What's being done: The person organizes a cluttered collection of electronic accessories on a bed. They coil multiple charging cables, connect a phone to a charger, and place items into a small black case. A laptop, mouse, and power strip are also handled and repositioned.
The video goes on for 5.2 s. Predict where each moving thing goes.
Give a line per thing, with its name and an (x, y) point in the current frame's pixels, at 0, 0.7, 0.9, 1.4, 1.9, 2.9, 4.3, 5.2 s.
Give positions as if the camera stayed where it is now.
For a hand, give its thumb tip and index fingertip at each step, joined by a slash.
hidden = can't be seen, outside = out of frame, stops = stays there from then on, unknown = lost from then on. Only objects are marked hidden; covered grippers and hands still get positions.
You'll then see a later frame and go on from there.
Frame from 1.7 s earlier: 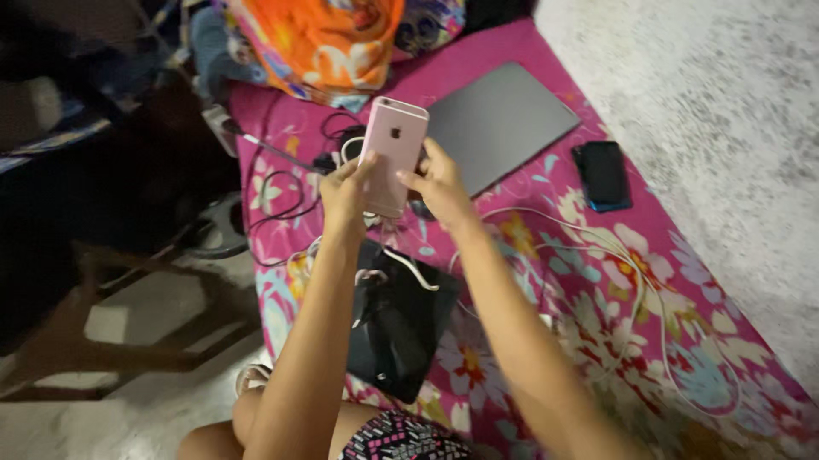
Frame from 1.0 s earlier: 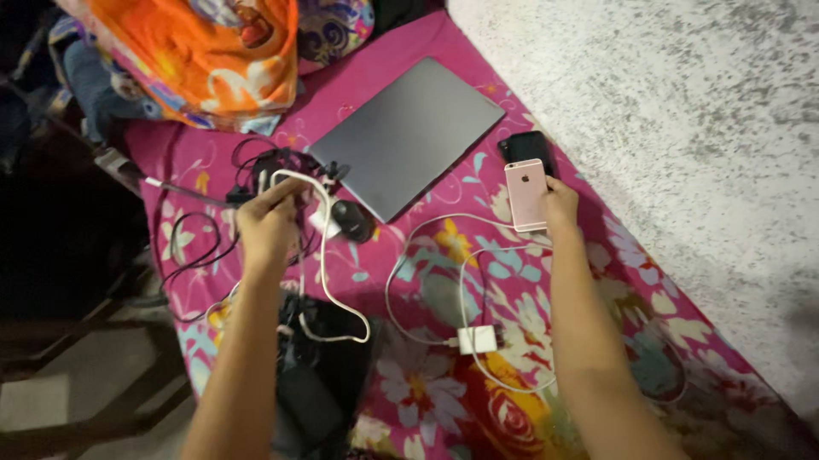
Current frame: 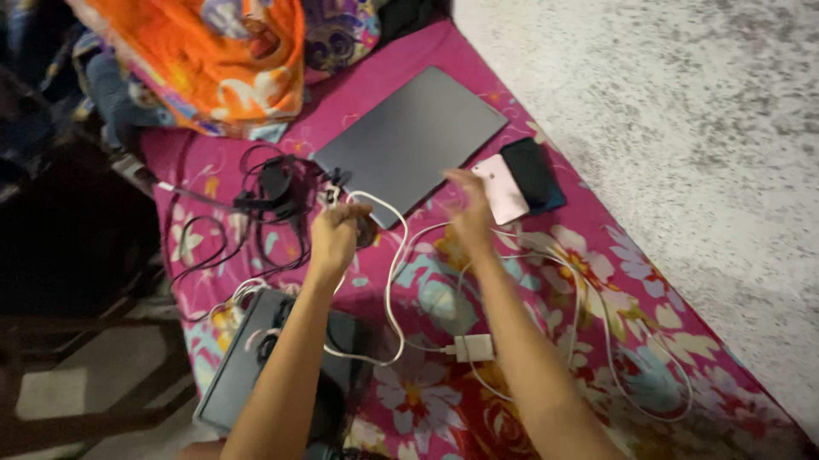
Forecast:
white charger with cable: (397, 262) (18, 319) (50, 309) (25, 316) (117, 389) (73, 363) (127, 347) (146, 345)
left hand: (350, 220)/(368, 209) outside (8, 347)/(43, 324) (86, 349)/(29, 306) (76, 385)/(94, 355) (35, 346)/(104, 310) outside/(38, 249) outside/(56, 246)
right hand: (447, 203)/(449, 174) (184, 189)/(203, 174) (139, 179)/(205, 197) (67, 306)/(50, 312) (87, 320)/(85, 319) (29, 289)/(22, 279) (169, 355)/(172, 342) (188, 346)/(179, 341)

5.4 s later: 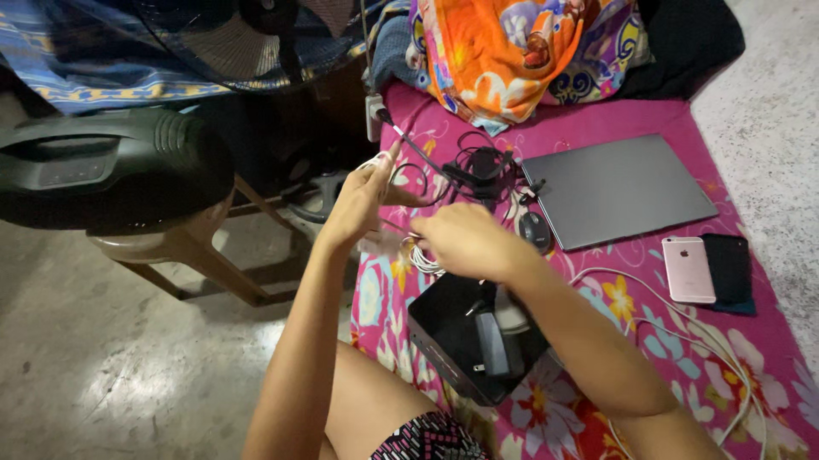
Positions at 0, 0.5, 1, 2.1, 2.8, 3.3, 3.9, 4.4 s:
white charger with cable: (380, 233) (403, 237) (391, 211) (440, 181) (439, 207) (456, 288) (446, 305) (446, 305)
left hand: (384, 159)/(400, 150) (380, 157)/(428, 174) (385, 160)/(408, 180) (425, 155)/(429, 173) (430, 161)/(425, 194) (476, 233)/(458, 244) (473, 227)/(467, 207) (483, 220)/(472, 211)
right hand: (425, 244)/(426, 237) (411, 166)/(403, 161) (399, 217)/(406, 207) (440, 170)/(434, 142) (436, 209)/(431, 208) (472, 248)/(465, 235) (512, 242)/(524, 222) (510, 244)/(520, 218)

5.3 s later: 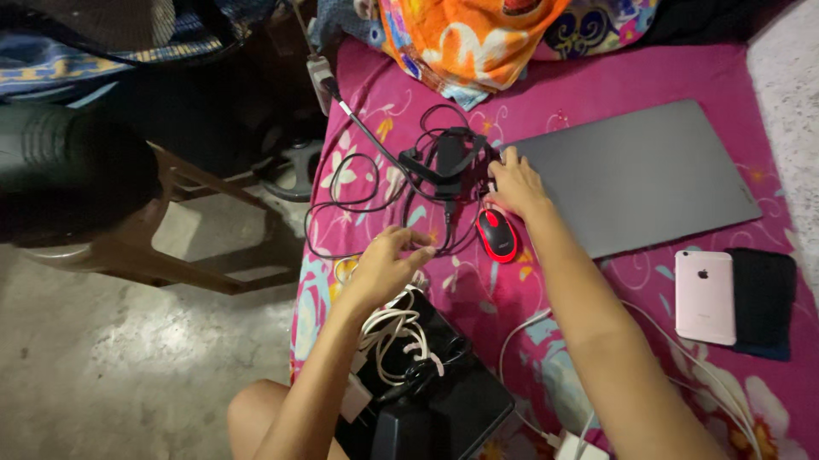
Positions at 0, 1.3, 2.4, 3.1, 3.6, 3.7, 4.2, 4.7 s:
black wired mouse: (496, 234) (496, 234) (496, 234) (505, 242) (499, 272) (501, 276) (451, 282) (451, 282)
left hand: (429, 252)/(426, 245) (424, 251)/(418, 248) (429, 255)/(425, 250) (426, 247)/(409, 224) (410, 248)/(396, 219) (406, 248)/(391, 216) (356, 229)/(339, 196) (313, 190)/(296, 172)
right hand: (489, 202)/(493, 176) (507, 179)/(497, 169) (503, 181)/(492, 173) (496, 190)/(481, 179) (477, 235)/(469, 228) (475, 236)/(466, 230) (447, 200)/(454, 195) (371, 171)/(373, 158)

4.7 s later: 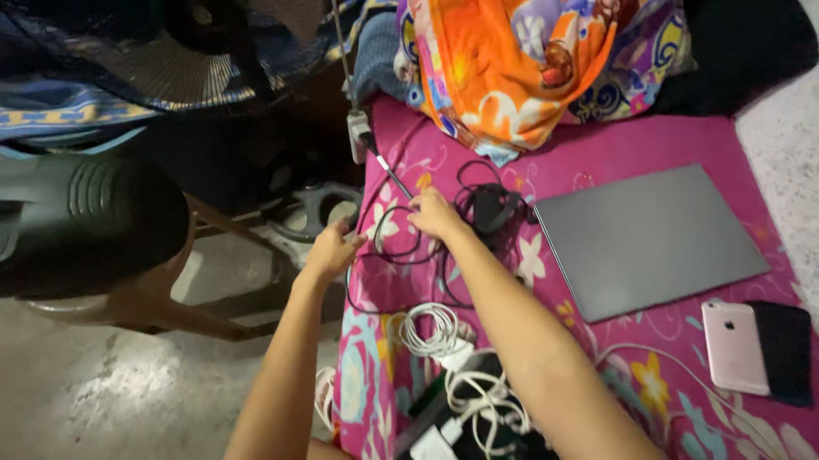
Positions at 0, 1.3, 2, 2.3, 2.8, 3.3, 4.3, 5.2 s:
white power strip: (360, 134) (433, 232) (408, 235) (411, 235) (350, 224) (380, 249) (414, 225) (434, 215)
black power cord with white plug adapter: (366, 138) (445, 222) (431, 228) (430, 234) (538, 241) (502, 259) (461, 275) (461, 275)
left hand: (366, 236)/(346, 216) (511, 265)/(492, 265) (402, 215)/(424, 235) (404, 213)/(423, 231) (334, 185)/(364, 214) (350, 213)/(386, 220) (415, 284)/(413, 234) (433, 279)/(431, 222)
right hand: (412, 216)/(413, 202) (445, 218)/(464, 217) (425, 236)/(441, 226) (417, 238)/(439, 234) (521, 247)/(532, 244) (495, 250)/(509, 263) (545, 229)/(541, 217) (519, 228)/(524, 211)

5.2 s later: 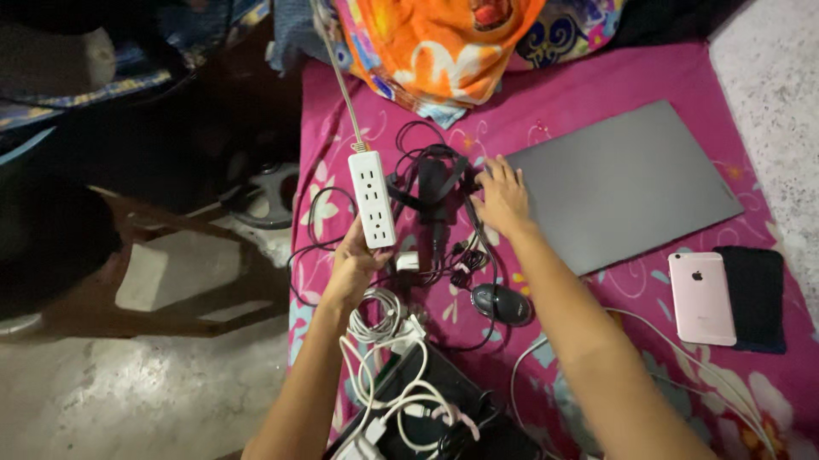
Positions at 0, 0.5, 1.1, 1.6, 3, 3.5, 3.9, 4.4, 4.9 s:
white power strip: (371, 199) (337, 205) (287, 206) (248, 98) hidden hidden hidden hidden hidden
left hand: (379, 269)/(371, 206) (351, 266)/(336, 211) (310, 267)/(293, 225) (289, 220)/(299, 252) (392, 317)/(369, 257) (347, 312)/(313, 262) (250, 193)/(230, 162) (217, 124)/(215, 102) (219, 172)/(223, 155)
right hand: (474, 198)/(477, 179) (393, 230)/(423, 167) (360, 254)/(375, 176) (450, 221)/(471, 230) (536, 321)/(572, 261) (568, 349)/(601, 292) (392, 249)/(398, 195) outside outside

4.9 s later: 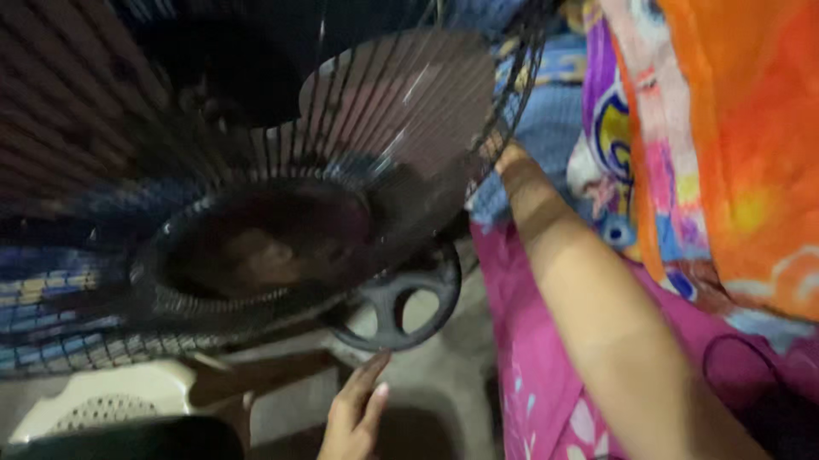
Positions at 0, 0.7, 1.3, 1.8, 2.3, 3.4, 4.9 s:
left hand: (384, 389)/(385, 358) outside/(444, 459) outside outside outside outside unknown
right hand: (469, 137)/(457, 126) (513, 414)/(488, 391) outside outside outside outside unknown

